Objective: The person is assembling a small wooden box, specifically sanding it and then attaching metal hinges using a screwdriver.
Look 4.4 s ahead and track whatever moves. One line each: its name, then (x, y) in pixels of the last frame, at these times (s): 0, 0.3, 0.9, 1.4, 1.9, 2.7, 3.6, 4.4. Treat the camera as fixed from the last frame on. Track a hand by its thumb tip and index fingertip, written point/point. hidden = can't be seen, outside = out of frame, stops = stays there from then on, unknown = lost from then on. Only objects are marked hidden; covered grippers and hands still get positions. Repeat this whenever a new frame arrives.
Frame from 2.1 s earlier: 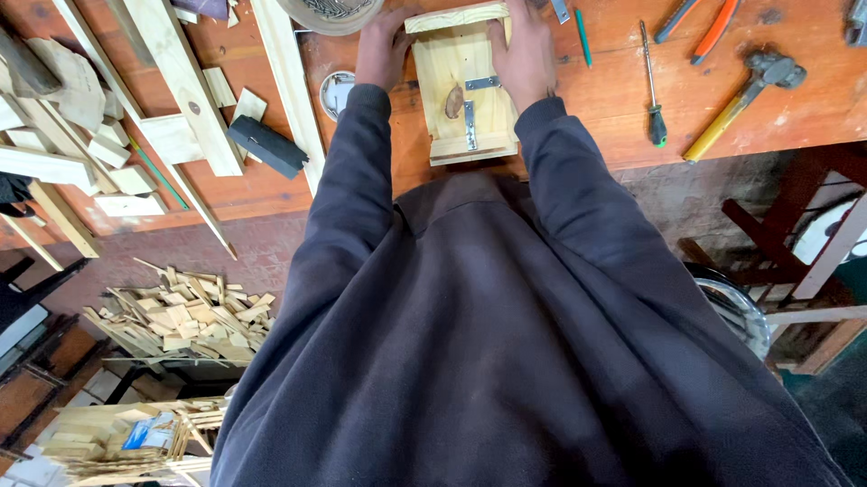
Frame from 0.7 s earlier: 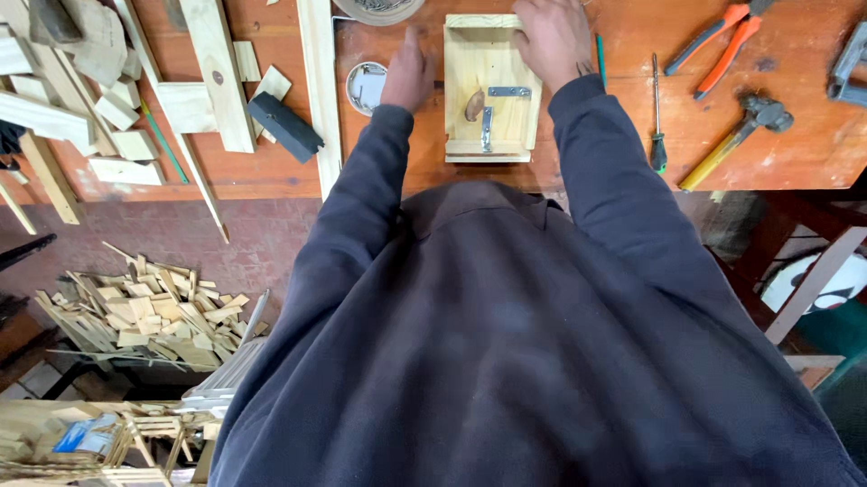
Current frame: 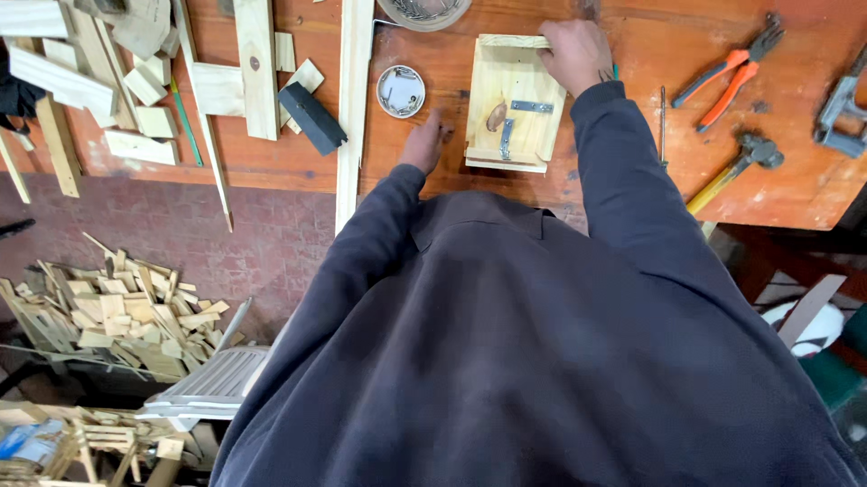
open wooden box with hinges: (515, 107) (515, 107) (515, 107) (515, 107) (521, 114) (505, 112) (497, 123) (507, 130)
small wooden panel: (515, 42) (518, 42) (518, 42) (513, 47) (532, 53) (533, 52) (527, 52) (506, 64)
left hand: (445, 128)/(445, 113) (448, 119)/(441, 119) (487, 108)/(498, 90) (515, 63)/(517, 58) (508, 52)/(523, 49) (507, 50)/(525, 43) (510, 60)/(546, 41) (498, 74)/(510, 54)
right hand: (541, 47)/(545, 39) (541, 49)/(541, 30) (544, 54)/(542, 37) (536, 60)/(545, 50) (560, 77)/(577, 69) (543, 87)/(551, 92) (533, 87)/(553, 84) (610, 136)/(602, 132)

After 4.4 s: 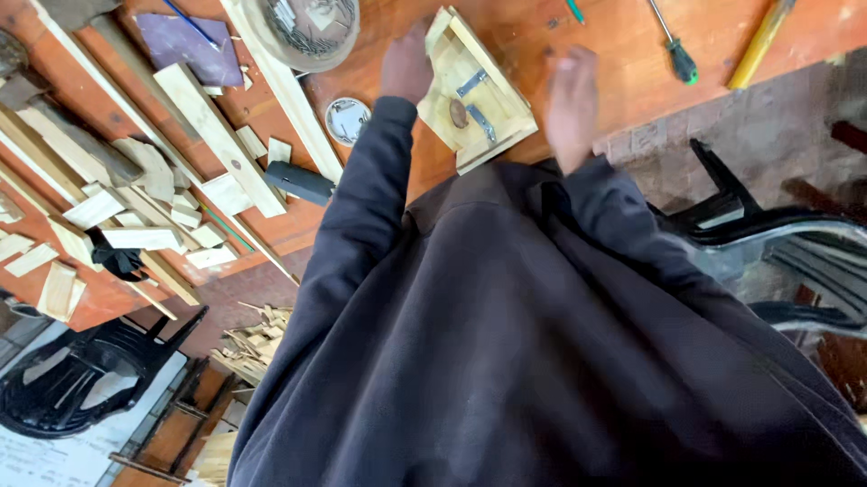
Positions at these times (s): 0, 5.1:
right hand: (570, 61)/(566, 54) (549, 106)/(525, 94)

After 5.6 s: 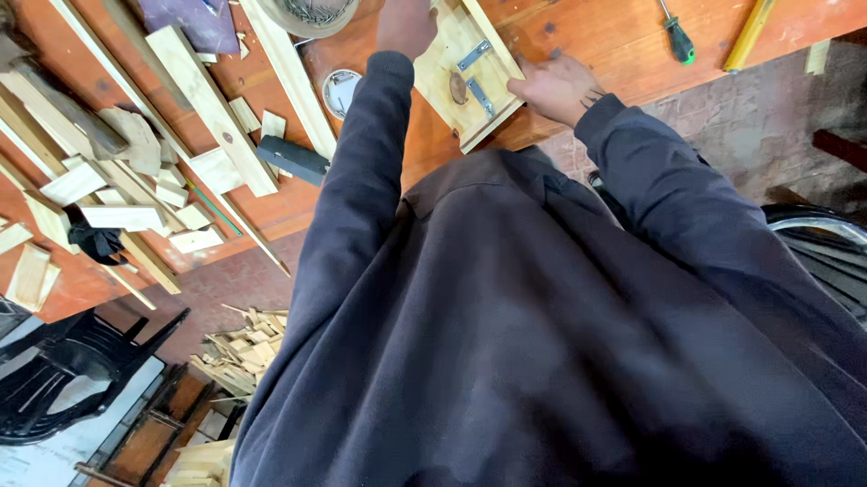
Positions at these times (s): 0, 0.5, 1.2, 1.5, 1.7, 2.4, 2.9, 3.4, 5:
open wooden box with hinges: (469, 73) (458, 73) (453, 82) (456, 85) (454, 81) (454, 81) (462, 78) (450, 56) (450, 56)
small wooden panel: hidden hidden (420, 9) (424, 9) (426, 6) (429, 5) (417, 13) (418, 3) (593, 55)
right hand: (534, 88)/(526, 85) (528, 90)/(520, 92) (514, 96)/(511, 84) (513, 99)/(508, 90) (513, 96)/(505, 85) (518, 99)/(504, 88) (530, 92)/(506, 78) (529, 27)/outside outside

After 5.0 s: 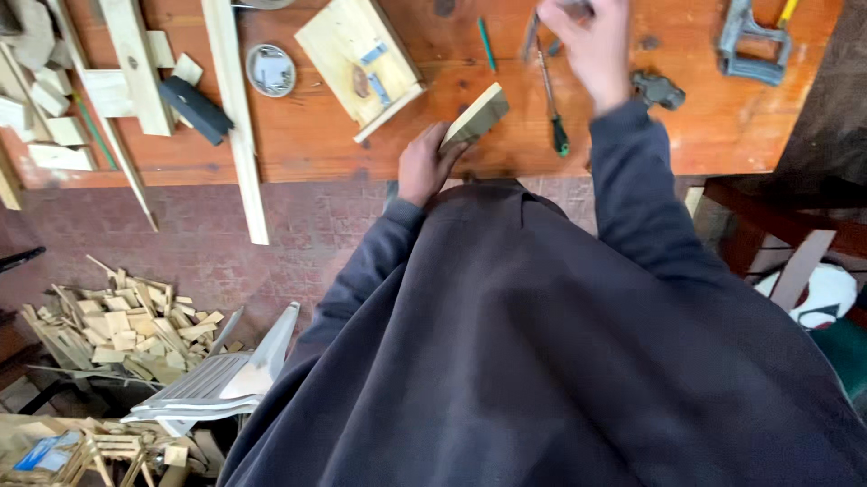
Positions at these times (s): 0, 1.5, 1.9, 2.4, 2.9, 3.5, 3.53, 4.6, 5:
small wooden panel: (474, 119) (484, 102) (484, 101) (487, 104) (482, 103) stops
metal strap hinge: (531, 35) (470, 108) (469, 106) (468, 103) (471, 107) stops
left hand: (466, 143)/(454, 135) (477, 134)/(456, 94) (473, 131)/(455, 100) (474, 133)/(457, 104) (474, 128)/(470, 105) stops
right hand: (543, 7)/(551, 4) (484, 122)/(475, 114) (481, 116)/(475, 114) (481, 110)/(475, 113) (481, 106)/(474, 109) (480, 105)/(473, 108) (481, 106)/(473, 108) (487, 110)/(475, 111) (487, 117)/(477, 113)

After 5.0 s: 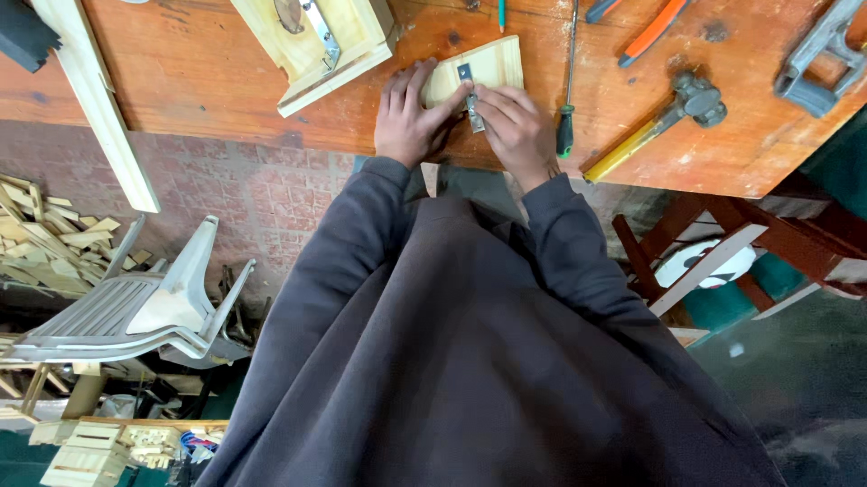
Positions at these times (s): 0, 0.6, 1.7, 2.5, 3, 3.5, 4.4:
small wooden panel: (475, 72) (475, 77) (460, 80) (525, 39) (474, 84) stops
small metal screw: outside outside hidden hidden (485, 72) stops
left hand: (461, 107)/(466, 82) (458, 112)/(467, 86) (460, 112)/(462, 84) (467, 113)/(466, 91) (478, 137)/(472, 94) (478, 131)/(469, 90) (475, 126)/(472, 89)
right hand: (486, 105)/(475, 100) (482, 119)/(482, 109) (462, 92)/(457, 84) (274, 57)/(297, 71) (479, 92)/(484, 90) (472, 83)/(465, 85) (469, 83)/(468, 91)

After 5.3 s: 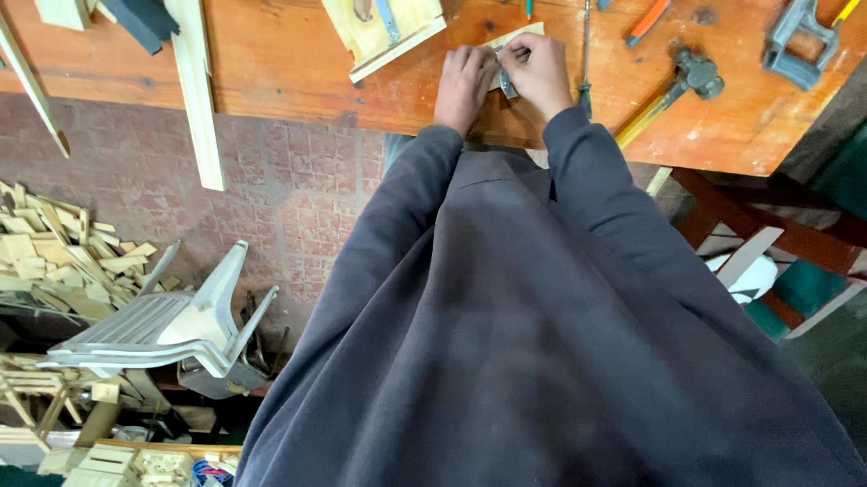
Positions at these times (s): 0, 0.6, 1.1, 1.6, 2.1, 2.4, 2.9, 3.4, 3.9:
green and black screwdriver: (585, 70) (585, 70) (629, 115) (550, 73) (551, 64) (545, 65) (544, 66) (540, 57) (538, 70)
right hand: (500, 50)/(502, 59) (541, 54)/(561, 47) (611, 116)/(642, 105) (550, 82)/(570, 65) (553, 82)/(576, 65) (548, 80)/(568, 69) (545, 81)/(564, 66) (541, 73)/(552, 56) (539, 81)/(550, 79)

